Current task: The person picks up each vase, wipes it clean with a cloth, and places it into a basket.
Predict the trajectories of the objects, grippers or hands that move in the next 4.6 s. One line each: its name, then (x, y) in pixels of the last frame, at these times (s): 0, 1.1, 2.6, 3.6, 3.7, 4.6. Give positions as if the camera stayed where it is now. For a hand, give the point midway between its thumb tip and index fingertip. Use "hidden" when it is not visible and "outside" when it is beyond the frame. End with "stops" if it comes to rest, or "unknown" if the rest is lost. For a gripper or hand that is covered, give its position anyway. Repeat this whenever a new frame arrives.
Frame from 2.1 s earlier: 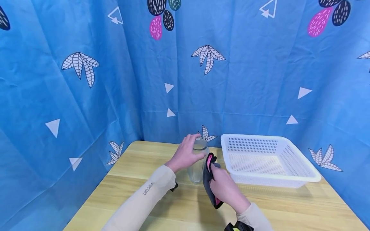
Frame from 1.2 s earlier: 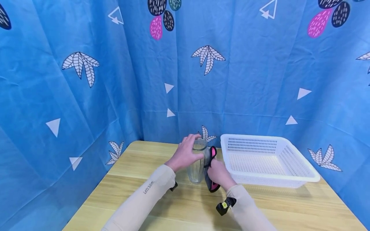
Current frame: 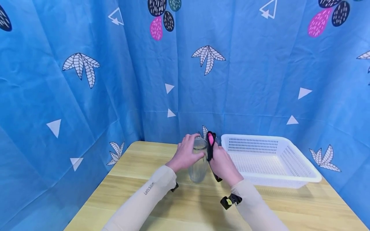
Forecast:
gray and pink cloth: (212, 155) (212, 168) (209, 174) (211, 158) (212, 159) (210, 170)
right hand: (209, 151) (209, 162) (206, 169) (210, 157) (210, 159) (211, 163)

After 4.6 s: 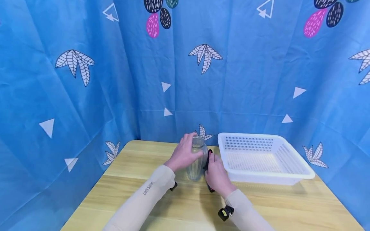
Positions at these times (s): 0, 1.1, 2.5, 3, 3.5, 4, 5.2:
clear ribbed glass vase: (196, 160) (197, 159) (197, 158) (199, 151) (212, 133) (239, 130) (256, 155)
gray and pink cloth: (208, 168) (217, 172) stops
left hand: (197, 143) (197, 142) (193, 150) (197, 143) (213, 124) (246, 121) (259, 154)
right hand: (208, 161) (285, 151) (295, 156) stops

